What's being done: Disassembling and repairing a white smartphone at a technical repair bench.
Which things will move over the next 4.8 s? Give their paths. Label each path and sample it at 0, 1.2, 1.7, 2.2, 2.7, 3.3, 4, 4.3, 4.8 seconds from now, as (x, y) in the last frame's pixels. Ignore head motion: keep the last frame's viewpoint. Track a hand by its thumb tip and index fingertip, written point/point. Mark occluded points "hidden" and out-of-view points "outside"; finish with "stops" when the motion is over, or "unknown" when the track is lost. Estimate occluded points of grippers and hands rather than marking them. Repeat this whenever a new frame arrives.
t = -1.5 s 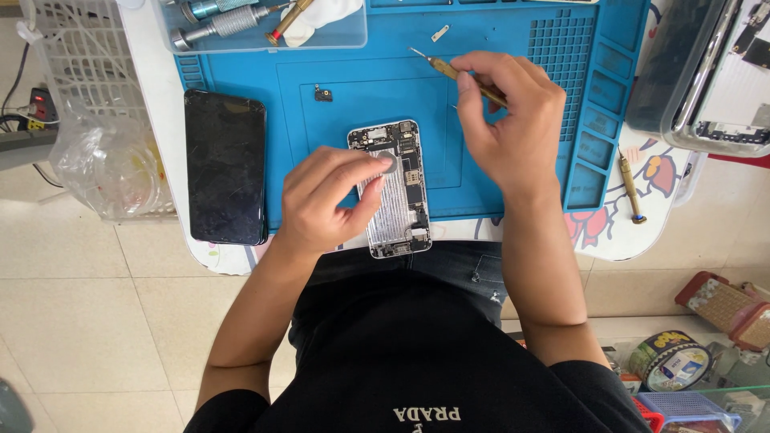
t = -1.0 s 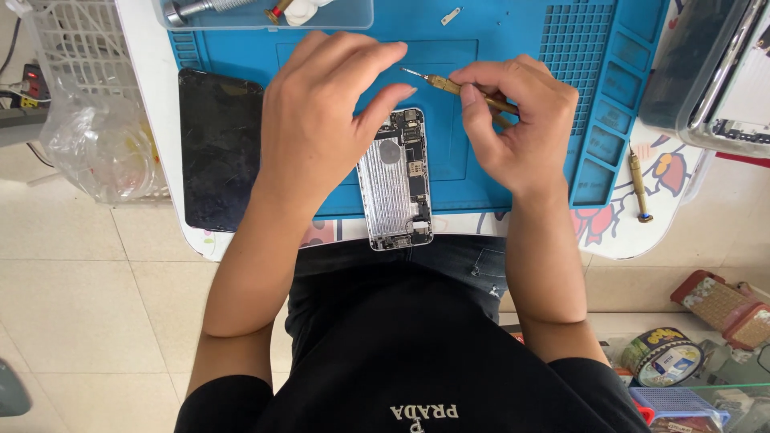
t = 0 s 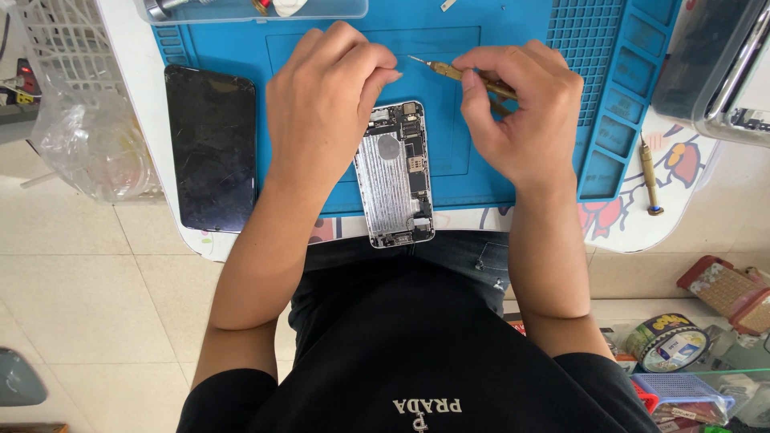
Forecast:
brass screwdriver with purple band: (472, 79) (484, 62) (514, 89) (498, 107) (494, 111) (492, 112) (494, 87) (456, 104) (442, 114)
left hand: (396, 73)/(386, 66) (402, 61)/(385, 55) (409, 81)/(388, 75) (416, 102)/(390, 96) (420, 106)/(395, 94) (422, 110)/(397, 95) (385, 146)/(379, 123) (395, 166)/(380, 129) (394, 163)/(371, 114)
right hand: (477, 78)/(466, 73) (489, 61)/(482, 50) (510, 89)/(515, 79) (487, 110)/(497, 95) (480, 115)/(491, 100) (483, 114)/(489, 106) (466, 91)/(478, 79) (418, 98)/(430, 97) (404, 105)/(422, 102)

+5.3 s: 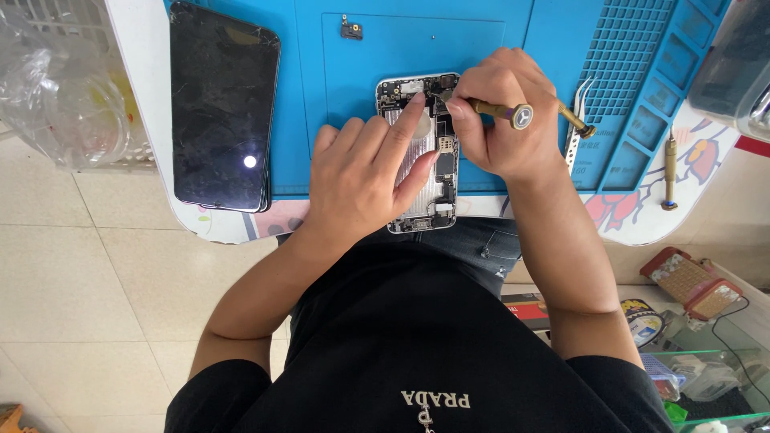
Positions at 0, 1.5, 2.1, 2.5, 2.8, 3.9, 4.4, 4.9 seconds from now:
brass screwdriver with purple band: (487, 107) hidden hidden hidden (451, 114) (467, 115) (464, 112) (461, 103)
left hand: (434, 153)/(418, 95) (429, 163)/(416, 112) (420, 156)/(415, 111) stops
right hand: (445, 94)/(467, 92) (425, 130)/(479, 129) (436, 127)/(489, 110) (443, 115)/(492, 114) (454, 126)/(491, 121) (469, 125)/(481, 111) (477, 119)/(482, 112) (466, 115)/(481, 95)

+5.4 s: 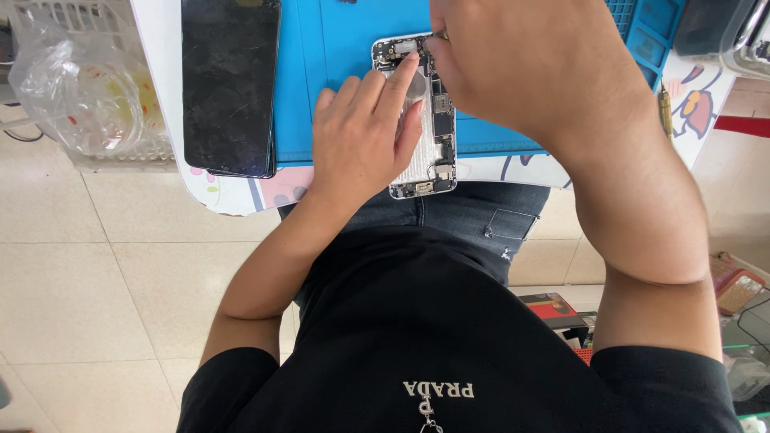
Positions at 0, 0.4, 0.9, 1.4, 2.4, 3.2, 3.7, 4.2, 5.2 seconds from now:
brass screwdriver with purple band: (444, 29) (442, 33) hidden hidden (458, 46) outside outside outside outside
left hand: (416, 104)/(412, 51) (418, 103)/(411, 52) (418, 104)/(412, 54) (420, 111)/(414, 59) (422, 109)/(411, 64) (422, 99)/(418, 44) (421, 100)/(418, 44) (420, 97)/(417, 42) (418, 36)/outside
right hand: (452, 43)/(480, 18) (459, 45)/(478, 26) (424, 46)/(462, 32) (433, 55)/(474, 50) (410, 57)/(455, 42) (441, 21)/(456, 21) (437, 16)/(467, 10) outside outside

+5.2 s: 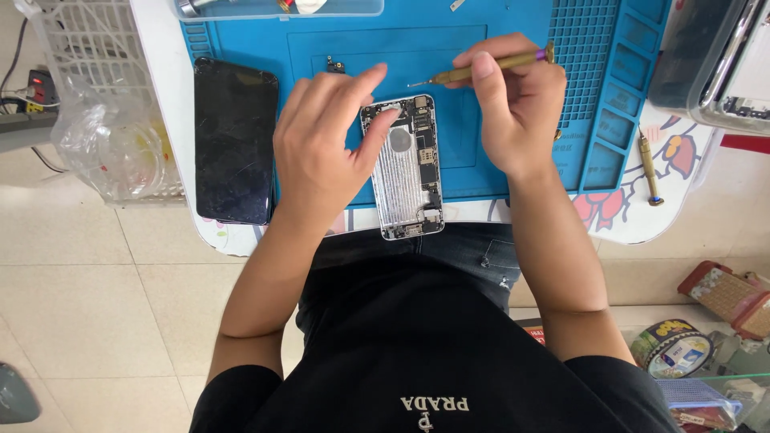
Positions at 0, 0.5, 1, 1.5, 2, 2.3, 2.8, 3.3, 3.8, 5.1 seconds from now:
brass screwdriver with purple band: (484, 69) (468, 85) (464, 87) (465, 85) (443, 93) (431, 107) (435, 106) (437, 106) (438, 105) (414, 97)
left hand: (392, 113)/(382, 74) (400, 120)/(390, 104) (400, 119)/(392, 105) (406, 124)/(389, 100) (367, 144)/(353, 129) (377, 142)/(358, 129) (378, 144)/(362, 130) (380, 146)/(361, 142) (380, 146)/(360, 140) (360, 139)/(357, 127)
right hand: (479, 57)/(462, 63) (464, 74)/(449, 81) (459, 78)/(446, 87) (459, 78)/(445, 85) (419, 101)/(416, 90) (406, 121)/(406, 110) (411, 120)/(412, 109) (414, 121)/(413, 110) (412, 121)/(412, 113) (377, 103)/(390, 101)

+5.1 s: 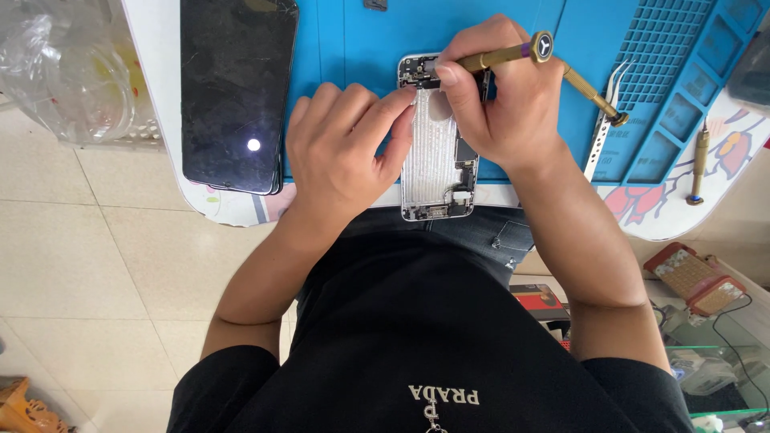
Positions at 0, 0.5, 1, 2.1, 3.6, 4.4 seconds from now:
brass screwdriver with purple band: (487, 59) (469, 81) (464, 46) hidden hidden hidden
left hand: (408, 105)/(410, 91) (408, 105)/(410, 91) (409, 111)/(410, 99) (413, 129)/(407, 126) (413, 131)/(409, 115) (417, 127)/(416, 114)
right hand: (437, 60)/(454, 60) (414, 78)/(439, 72) (435, 81)/(479, 31) (419, 114)/(472, 102) (431, 109)/(464, 117) (431, 115)/(453, 95)

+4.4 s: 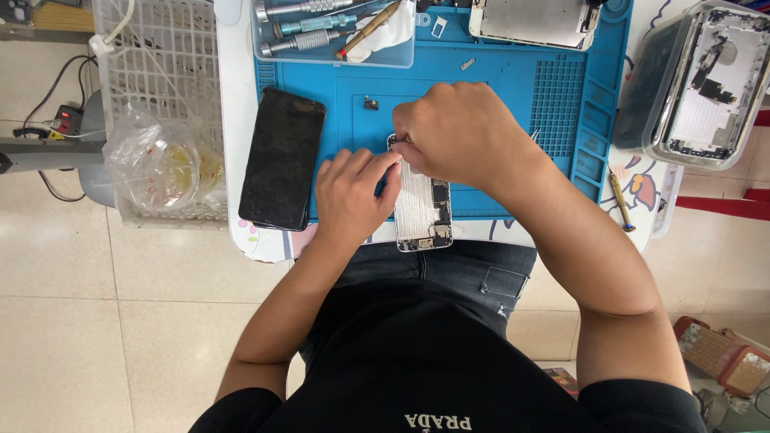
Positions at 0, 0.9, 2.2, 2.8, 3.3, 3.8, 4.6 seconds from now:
brass screwdriver with blue cap: (620, 198) (620, 198) (620, 189) (485, 123) (459, 132) (445, 130) hidden
left hand: (397, 168)/(395, 157) (393, 168)/(392, 142) (454, 206)/(465, 195) (409, 170)/(411, 134) (405, 163)/(411, 123) (406, 165)/(410, 127) (406, 168)/(409, 131)
right hand: (403, 153)/(416, 139) (415, 175)/(421, 162) (621, 194)/(627, 188) (463, 123)/(464, 119) (432, 126)/(439, 122) (424, 124)/(434, 120) (423, 129)/(447, 127)

